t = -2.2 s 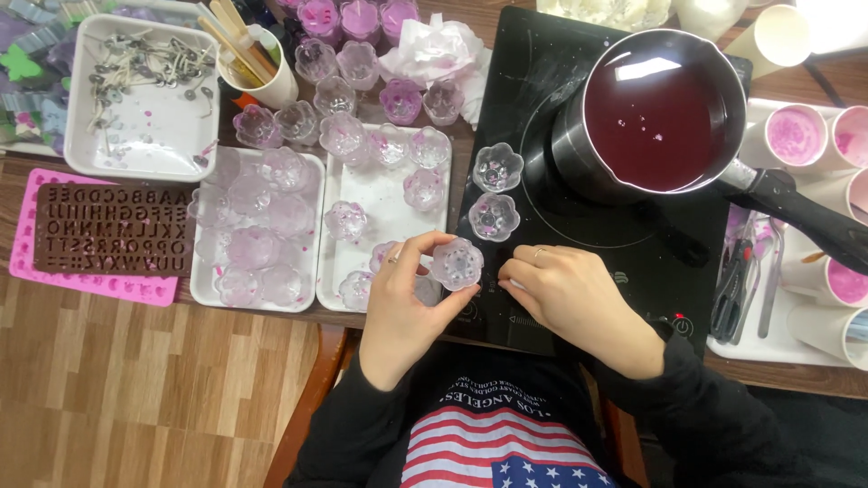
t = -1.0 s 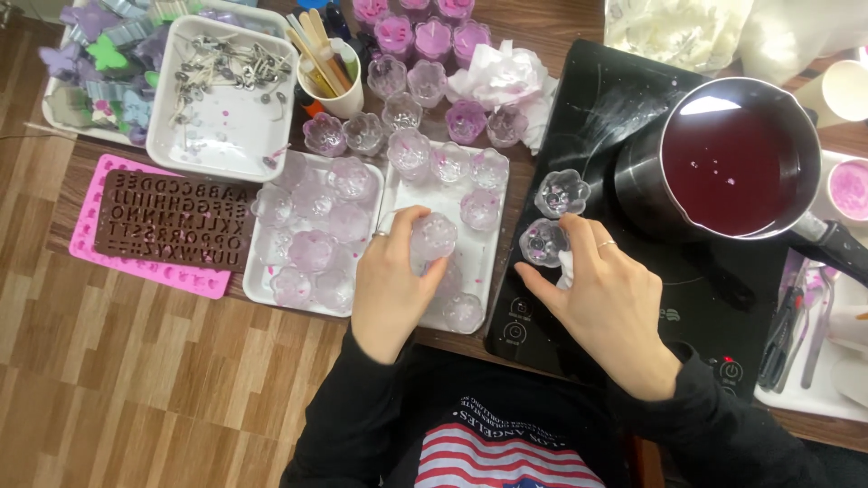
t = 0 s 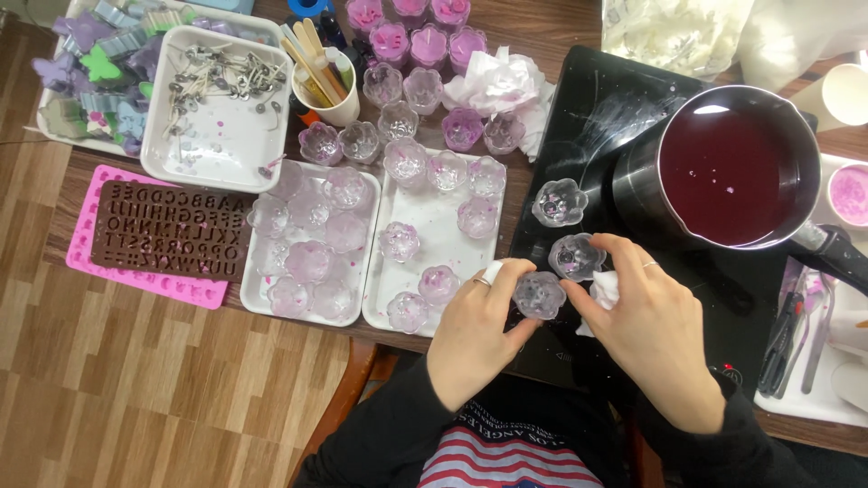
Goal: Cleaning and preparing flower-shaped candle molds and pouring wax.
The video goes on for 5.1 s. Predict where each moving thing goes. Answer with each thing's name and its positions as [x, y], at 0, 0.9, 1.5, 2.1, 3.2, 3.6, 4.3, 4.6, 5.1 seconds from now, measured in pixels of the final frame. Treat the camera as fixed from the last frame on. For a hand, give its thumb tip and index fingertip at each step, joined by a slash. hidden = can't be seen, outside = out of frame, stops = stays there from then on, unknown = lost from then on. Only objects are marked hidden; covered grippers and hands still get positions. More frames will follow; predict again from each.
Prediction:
pink-stained flower-shaped mold: [477, 217] [474, 224] [678, 203] [744, 161] [723, 116] [720, 119] [723, 135] [742, 151] [779, 223]
crumpled white tissue: [601, 296] [620, 299] [862, 261] outside [837, 139] [833, 131] outside [817, 151] [865, 184]
left hand: [537, 320]/[529, 267] [493, 240]/[464, 200] [684, 227]/[677, 153] [745, 154]/[735, 142] [734, 125]/[702, 103] [729, 135]/[699, 106] [704, 117]/[693, 97] [720, 141]/[714, 111] [736, 231]/[737, 171]
right hand: [567, 281]/[597, 242] [602, 301]/[634, 254] [828, 238]/outside [838, 146]/outside [787, 121]/[838, 110] [793, 116]/[832, 102] [844, 93]/outside [834, 206]/outside [853, 186]/outside

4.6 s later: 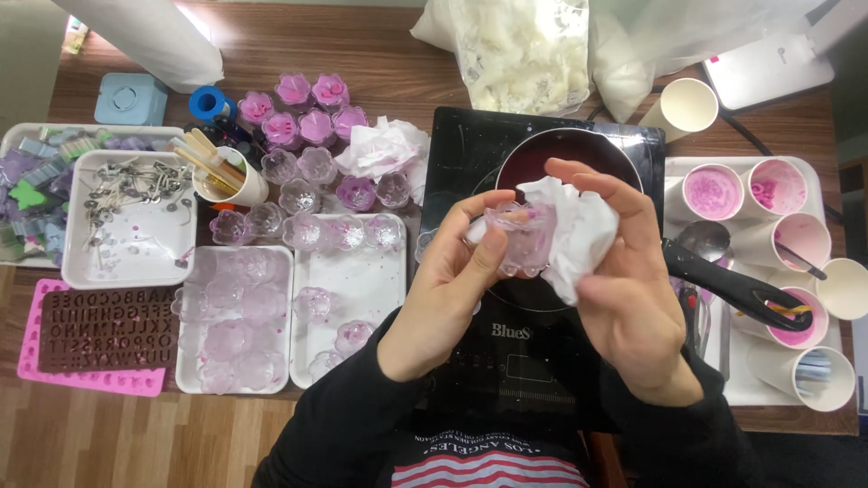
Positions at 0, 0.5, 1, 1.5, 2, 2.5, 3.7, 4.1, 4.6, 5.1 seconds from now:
clear flower-shaped mold: [434, 345] [434, 345] [434, 345] [434, 345] [434, 345] [434, 345] [434, 345] [434, 345] [437, 345] [327, 292]
clear flower-shaped mold: [427, 247] [427, 247] [427, 247] [427, 247] [427, 247] [427, 247] [427, 247] [427, 247] [423, 258] [357, 262]
pink-stained flower-shaped mold: [519, 239] [542, 304] [543, 338] [508, 350] [535, 400] [450, 359] [372, 290] [357, 296] stops
crumpled white tissue: [574, 233] [629, 251] [592, 318] [579, 325] [557, 310] [473, 323] [440, 328] [458, 274] [409, 272] [367, 270]
left hand: [497, 233]/[516, 194] [516, 314]/[532, 250] [501, 312]/[540, 299] [464, 299]/[514, 301] [519, 385]/[537, 342] [480, 402]/[423, 334] [384, 310]/[365, 274] [424, 345]/[392, 290] [429, 378]/[415, 320] [333, 312]/[298, 271]
right hand: [600, 278]/[596, 177] [614, 257]/[636, 219] [581, 356]/[574, 269] [598, 320]/[558, 274] [577, 291]/[524, 260] [487, 309]/[438, 300] [398, 334]/[407, 317] [422, 266]/[427, 254] [415, 284]/[408, 223] [349, 282]/[348, 240]

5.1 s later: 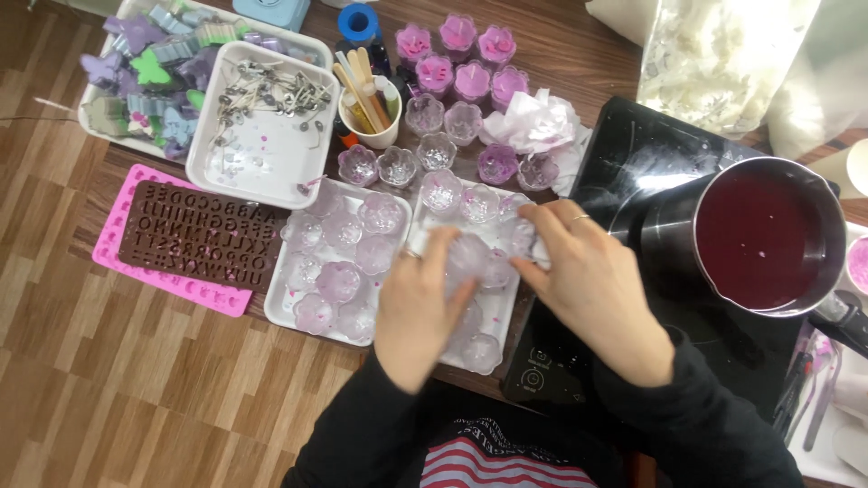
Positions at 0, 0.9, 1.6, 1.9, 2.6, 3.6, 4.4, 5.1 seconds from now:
clear flower-shaped mold: [465, 258] [439, 233] stops
clear flower-shaped mold: [599, 300] [599, 300] [599, 300] [599, 300] [594, 298] [493, 287] [454, 274] [458, 270]
clear flower-shaped mold: [522, 237] [471, 239] [482, 237] stops
crumpled white tissue: [540, 249] hidden [580, 281] [611, 293] hidden hidden hidden hidden
left hand: [471, 282]/[452, 229] [445, 258]/[420, 218] [477, 295]/[463, 262] [501, 303]/[485, 270] [502, 296]/[484, 260] [450, 309]/[441, 291] [432, 295]/[423, 265] [433, 243]/[404, 183]
right hand: [514, 257]/[525, 212] [456, 267]/[464, 232] [540, 280]/[552, 248] [562, 312]/[592, 248] [591, 327]/[608, 267] [489, 315]/[501, 270] [453, 296]/[460, 250] [422, 215]/[442, 153]

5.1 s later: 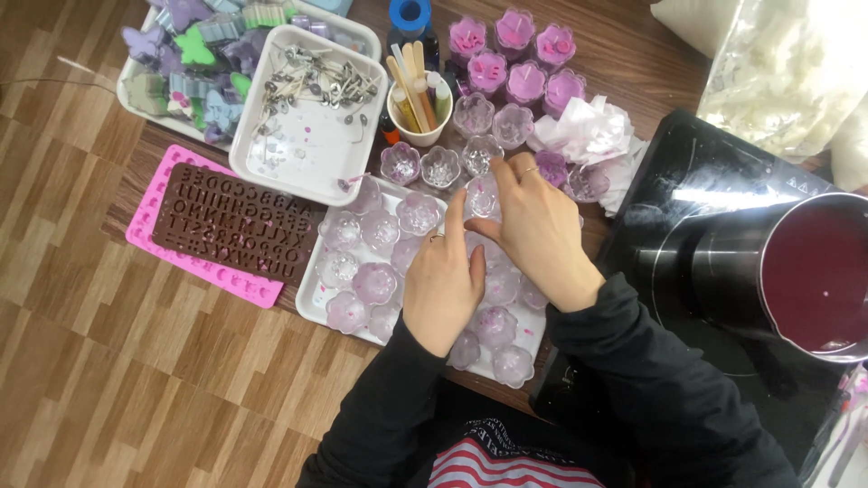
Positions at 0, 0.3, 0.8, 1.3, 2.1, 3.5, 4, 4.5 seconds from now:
pale pink flower-shaped mold: [484, 197] [487, 195] [519, 163] [521, 167] [509, 159] [528, 149] stops
crumpled white tissue: hidden hidden hidden hidden hidden [666, 312] [622, 321] [677, 371]
left hand: [477, 251]/[454, 187] [478, 245]/[453, 178] [484, 243]/[463, 175] [484, 246]/[466, 182] [480, 261]/[469, 206] [480, 359]/[513, 269] [596, 350]/[615, 299] [660, 367]/[659, 359]
right hand: [469, 222]/[498, 158] [477, 215]/[500, 168] [506, 182]/[522, 132] [523, 184]/[526, 140] [502, 184]/[519, 133] [613, 306]/[626, 283] [613, 329]/[619, 296] [668, 356]/[655, 352]

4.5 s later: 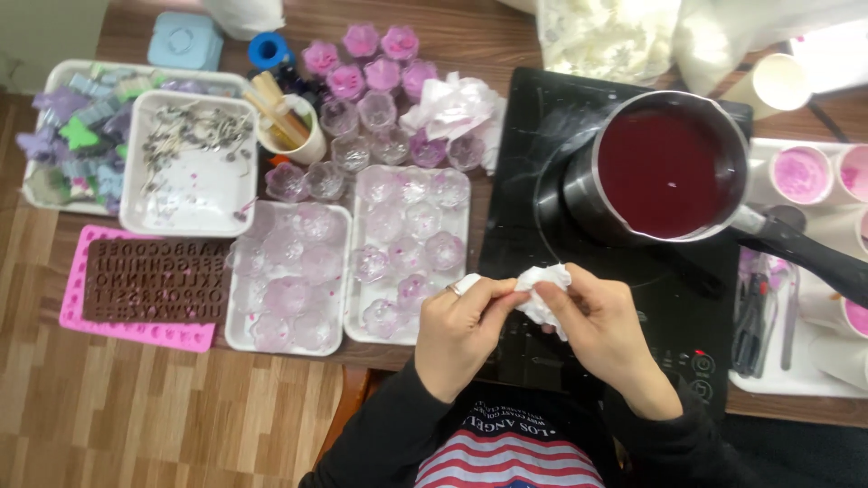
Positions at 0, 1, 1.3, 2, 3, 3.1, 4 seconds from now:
crumpled white tissue: [544, 294] [769, 352] [798, 332] [828, 351] [501, 273] [474, 219] [433, 89]
left hand: [518, 293]/[513, 286] [755, 399]/[751, 323] [782, 414]/[801, 329] [791, 403]/[835, 333] [486, 290]/[478, 262] [457, 271]/[438, 232] [401, 190]/[380, 152]
right hand: [542, 286]/[536, 287] [744, 358]/[752, 338] [769, 344]/[792, 329] [797, 357]/[805, 345] [524, 274]/[503, 254] [495, 226]/[481, 209] [446, 97]/[437, 94]

